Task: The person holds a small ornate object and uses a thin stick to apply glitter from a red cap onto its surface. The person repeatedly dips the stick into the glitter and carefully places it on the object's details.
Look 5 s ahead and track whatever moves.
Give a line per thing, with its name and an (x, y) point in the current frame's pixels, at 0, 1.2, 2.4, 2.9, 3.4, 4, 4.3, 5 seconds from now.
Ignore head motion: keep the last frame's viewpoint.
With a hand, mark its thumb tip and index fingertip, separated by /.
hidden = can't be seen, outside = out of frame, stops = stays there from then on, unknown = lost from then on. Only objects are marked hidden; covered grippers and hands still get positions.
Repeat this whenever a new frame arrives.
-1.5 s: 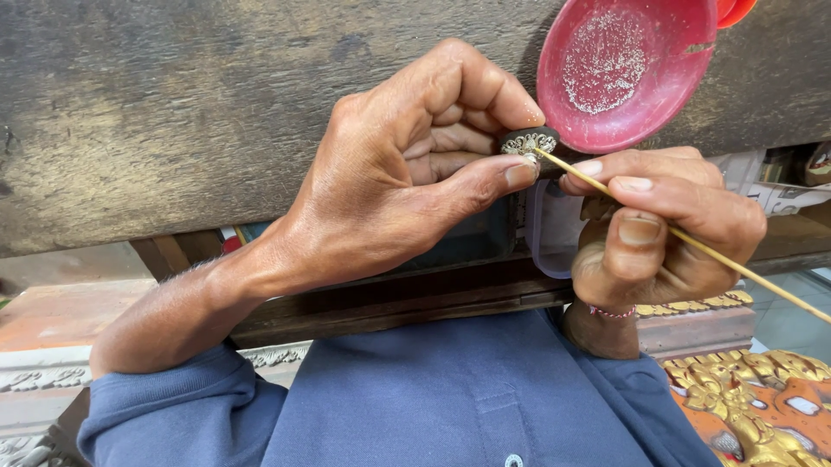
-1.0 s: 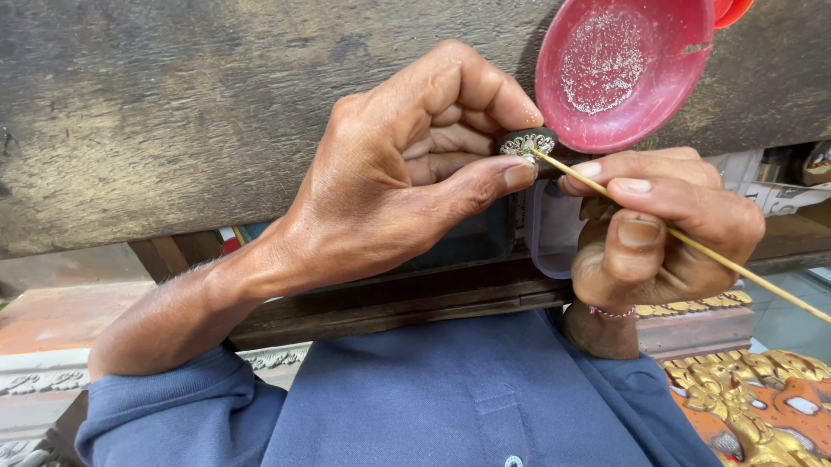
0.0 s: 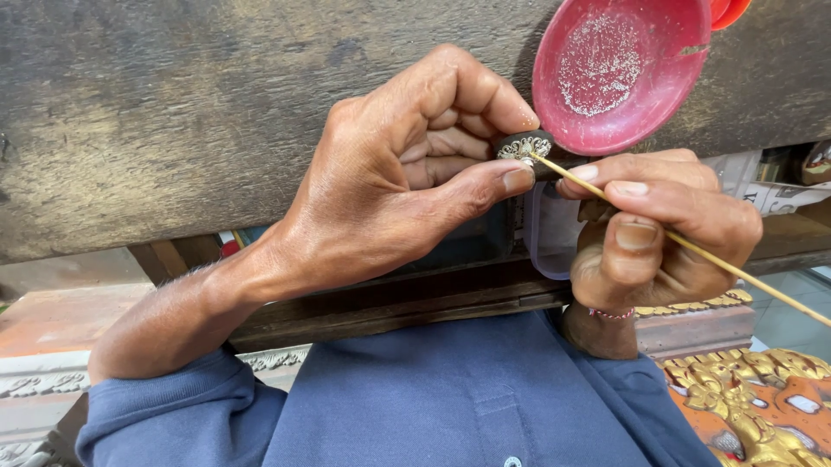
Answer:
dark bead with ornate silver filigree: (523, 148) (523, 150) (531, 167) (533, 177) (534, 180) (526, 143) (523, 140) (519, 137)
thin wooden stick: (683, 241) (678, 238) (703, 240) (708, 243) (707, 259) (700, 248) (690, 247) (680, 240)
left hand: (529, 180)/(520, 129) (531, 180)/(519, 133) (534, 201)/(546, 139) (535, 214)/(552, 146) (533, 214)/(554, 151) (532, 177)/(529, 113) (529, 170)/(524, 118) (529, 170)/(520, 117)
right hand: (640, 207)/(636, 193) (635, 207)/(635, 193) (665, 215)/(651, 187) (667, 216)/(658, 185) (652, 210)/(657, 209) (659, 220)/(656, 193) (640, 212)/(634, 190) (629, 211)/(633, 185)

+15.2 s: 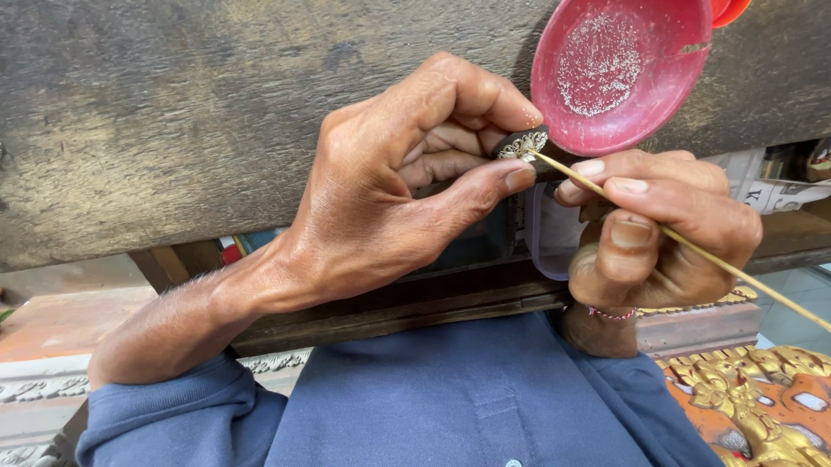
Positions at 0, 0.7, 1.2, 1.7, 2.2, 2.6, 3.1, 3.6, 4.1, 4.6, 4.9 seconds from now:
dark bead with ornate silver filigree: (521, 144) (521, 144) (520, 145) (520, 144) (522, 144) (523, 144) (529, 168) (530, 169) (525, 156) stops
thin wooden stick: (680, 239) (682, 239) (680, 237) (682, 238) (684, 236) (692, 238) (706, 238) (706, 241) (698, 244) (690, 239) (686, 238)
left hand: (531, 175)/(527, 123) (531, 175)/(528, 124) (529, 172)/(528, 124) (529, 172)/(528, 124) (530, 173)/(529, 124) (531, 174)/(530, 126) (530, 199)/(536, 143) (533, 202)/(535, 141) (532, 189)/(527, 130) stops
right hand: (633, 212)/(636, 188) (633, 209)/(636, 187) (630, 210)/(633, 187) (633, 212)/(636, 188) (635, 208)/(635, 184) (641, 209)/(640, 184) (663, 209)/(653, 183) (658, 209)/(649, 183) (656, 216)/(648, 187) (646, 209)/(636, 188) (643, 209)/(639, 192)

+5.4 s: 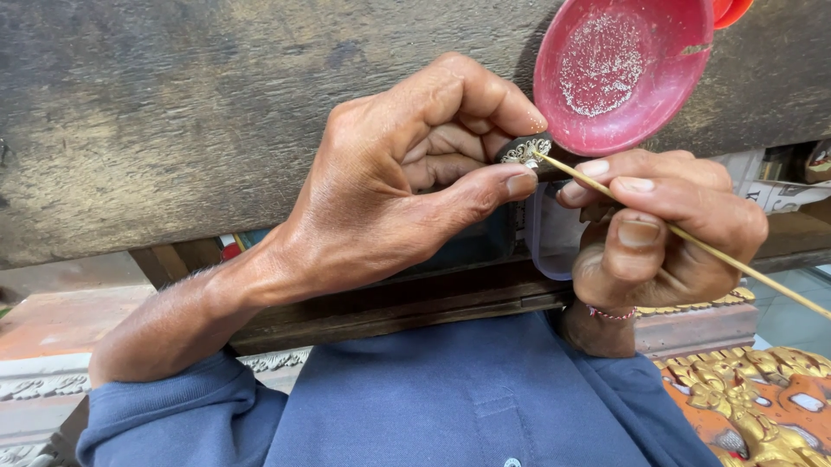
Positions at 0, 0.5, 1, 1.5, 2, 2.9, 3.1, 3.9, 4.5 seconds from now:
left hand: (531, 185)/(528, 127) (531, 185)/(533, 126) (531, 183)/(533, 124) (530, 181)/(531, 127) (529, 181)/(530, 126) (529, 179)/(531, 124) (528, 180)/(531, 127) (531, 181)/(527, 102) (533, 180)/(526, 97)

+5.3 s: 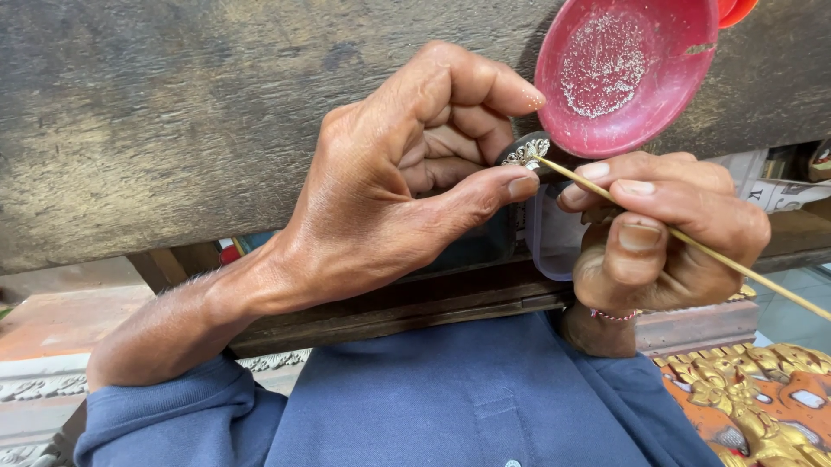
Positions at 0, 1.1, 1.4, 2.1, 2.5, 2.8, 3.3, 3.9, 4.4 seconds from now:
left hand: (531, 186)/(526, 105) (533, 191)/(537, 130) (536, 188)/(539, 131) (532, 188)/(536, 131) (533, 186)/(536, 128) (534, 186)/(537, 129) (532, 190)/(537, 128) (536, 189)/(523, 106) (536, 187)/(524, 105)
right hand: (643, 208)/(643, 193) (662, 211)/(654, 192) (659, 212)/(653, 189) (659, 213)/(656, 189) (657, 210)/(652, 189) stops

